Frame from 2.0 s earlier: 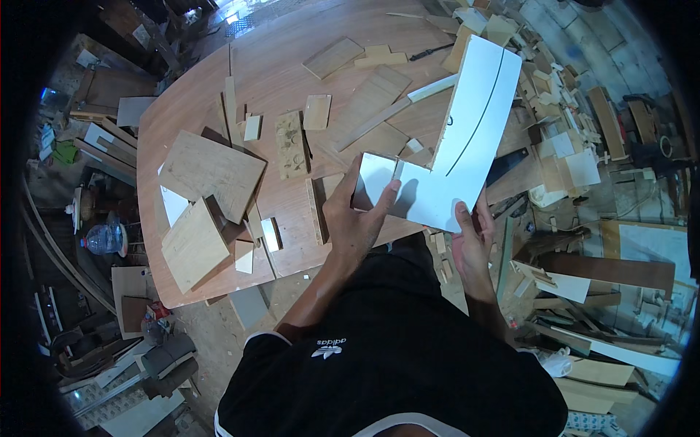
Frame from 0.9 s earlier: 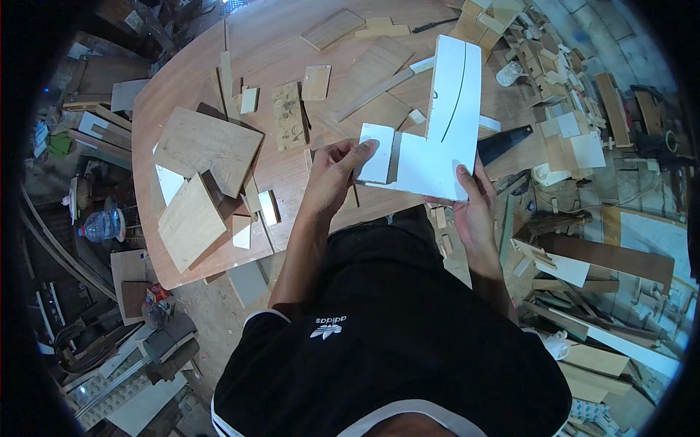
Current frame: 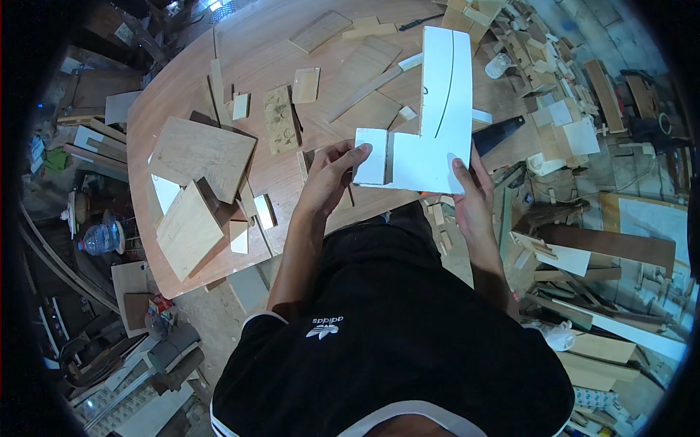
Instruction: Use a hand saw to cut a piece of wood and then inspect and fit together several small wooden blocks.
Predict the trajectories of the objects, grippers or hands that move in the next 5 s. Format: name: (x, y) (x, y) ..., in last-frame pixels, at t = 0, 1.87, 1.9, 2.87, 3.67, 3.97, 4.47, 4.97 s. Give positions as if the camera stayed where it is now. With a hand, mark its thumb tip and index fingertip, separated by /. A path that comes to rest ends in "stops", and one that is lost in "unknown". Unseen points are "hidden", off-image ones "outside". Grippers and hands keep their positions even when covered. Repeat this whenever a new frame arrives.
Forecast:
L-shaped plywood board with one white face: (440, 129) (405, 131) (407, 133) (377, 137) (450, 150) (473, 154) (487, 145) (489, 141)
small white-faced wooden block: (370, 156) (343, 173) (343, 173) (343, 173) hidden hidden hidden hidden
hand saw with orange handle: (488, 139) (488, 139) (488, 139) (466, 147) (538, 212) (535, 227) (516, 193) (530, 199)
left hand: (364, 146)/(372, 149) (406, 176)/(392, 173) (408, 179)/(393, 175) (375, 150)/(370, 163) (440, 154)/(430, 151) (462, 160)/(457, 145) (470, 164)/(480, 148) (473, 167)/(477, 160)
right hand: (456, 161)/(461, 138) (428, 163)/(404, 157) (429, 161)/(405, 156) (399, 192)/(414, 164) (483, 249)/(480, 254) (477, 242)/(468, 254) (465, 188)/(459, 192) (478, 198)/(475, 203)

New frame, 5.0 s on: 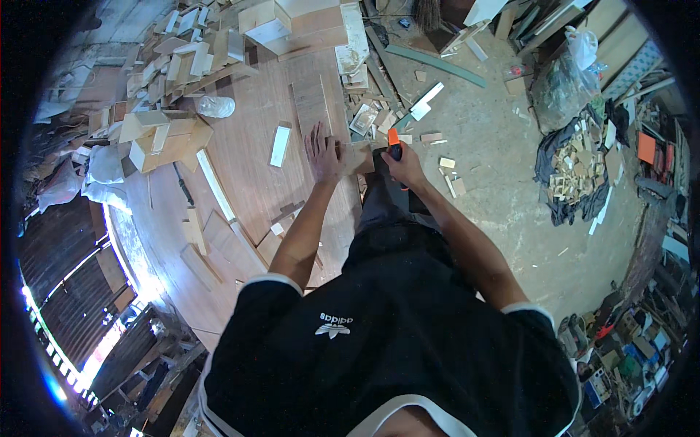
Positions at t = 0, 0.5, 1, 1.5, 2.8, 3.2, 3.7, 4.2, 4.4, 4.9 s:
hand saw with orange handle: (393, 134) (390, 171) (360, 185) (354, 170) (354, 180) (361, 217) (352, 179) (354, 194) (356, 180) (357, 182)
right hand: (384, 151)/(389, 152) (393, 223)/(399, 211) (360, 244)/(361, 229) (351, 215)/(353, 207) (348, 233)/(349, 218) (355, 275)/(358, 255) (351, 219)/(356, 206) (352, 244)/(358, 212) (355, 227)/(357, 216) (355, 233)/(356, 219)

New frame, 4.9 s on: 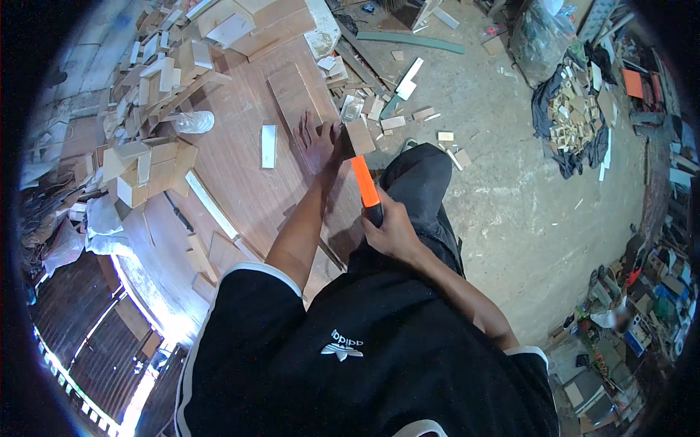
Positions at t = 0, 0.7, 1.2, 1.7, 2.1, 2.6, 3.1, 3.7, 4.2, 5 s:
L-shaped plywood board with one white face: (296, 104) (295, 103) (299, 103) (296, 106) (293, 105) (304, 101) (305, 129) stops
hand saw with orange handle: (358, 160) (363, 180) (361, 172) (364, 186) (413, 157) (478, 127) (380, 97) (303, 177) hidden hidden
left hand: (337, 127)/(331, 123) (334, 127)/(328, 125) (335, 127)/(329, 124) (333, 127)/(328, 124) (334, 127)/(328, 124) (327, 133)/(322, 128) (333, 159)/(320, 156) (440, 249)/(438, 248) (413, 198)/(412, 199) (393, 189)/(397, 186)
right hand: (368, 218)/(366, 203) (371, 244)/(368, 223) (369, 236)/(366, 217) (372, 249)/(370, 235) (422, 220)/(422, 205) (521, 202)/(524, 192) (477, 138)/(452, 121) (343, 213)/(326, 205) (362, 196)/(352, 187) (394, 180)/(393, 178)

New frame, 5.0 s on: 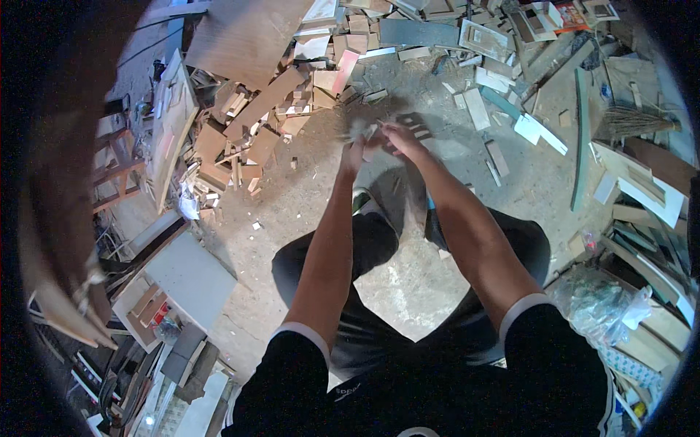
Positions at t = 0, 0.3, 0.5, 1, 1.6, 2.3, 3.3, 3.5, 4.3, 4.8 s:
small rectangular plywood offcut: (365, 133) (388, 183) (427, 250) hidden hidden hidden hidden hidden hidden hidden
left hand: (363, 132)/(369, 138) (354, 180)/(374, 182) (356, 260)/(380, 249) unknown
right hand: (381, 131)/(381, 130) (395, 169)/(389, 164) (466, 235)/(452, 219) unknown

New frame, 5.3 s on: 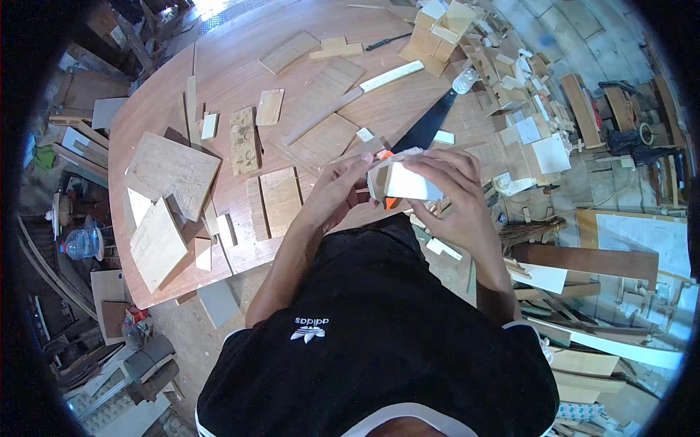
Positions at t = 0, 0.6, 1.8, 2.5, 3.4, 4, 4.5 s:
small white-faced wooden block: (413, 182) (412, 194) (411, 204) (403, 208) (396, 209) (398, 207) (394, 213)
small rectangular plywood offcut: (380, 178) (381, 188) (382, 199) (376, 204) (369, 206) (368, 201) (366, 210)
left hand: (364, 154)/(382, 166) (381, 188)/(389, 204) (384, 201)/(387, 215) (377, 203)/(382, 215) (371, 206)/(377, 216) (375, 211)/(383, 213) (364, 197)/(375, 214)
right hand: (419, 198)/(414, 161) (408, 215)/(407, 171) (401, 221)/(396, 180) (393, 226)/(387, 186) (389, 227)/(380, 186) (390, 226)/(378, 182) (391, 231)/(375, 188)

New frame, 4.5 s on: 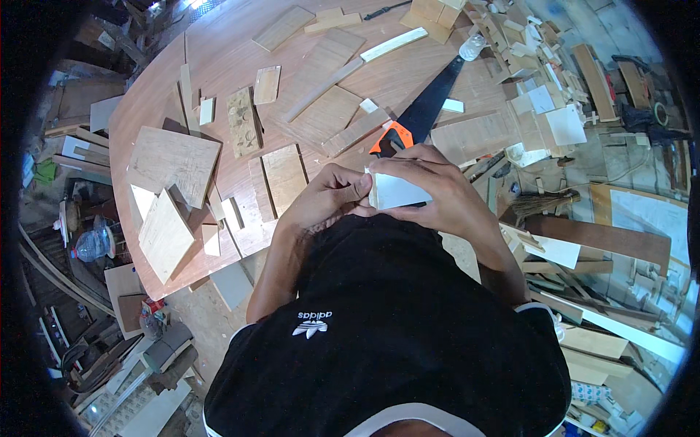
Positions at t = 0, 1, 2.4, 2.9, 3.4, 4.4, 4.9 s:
small white-faced wooden block: (400, 191) (400, 187) (389, 178) (393, 187) (395, 183) (399, 186) (388, 178)
small rectangular plywood offcut: (371, 188) (371, 184) (388, 148) (389, 160) (390, 159) (378, 179) hidden
left hand: (368, 174)/(380, 192) (370, 175)/(383, 193) (367, 189)/(372, 169) (370, 196)/(377, 179) (374, 193)/(379, 177) (402, 195)/(395, 183) (364, 175)/(375, 172)
right hand: (399, 210)/(378, 165) (393, 207)/(381, 163) (416, 192)/(427, 129) (418, 206)/(413, 158) (415, 201)/(413, 152) (397, 204)/(389, 161) (408, 207)/(414, 154)

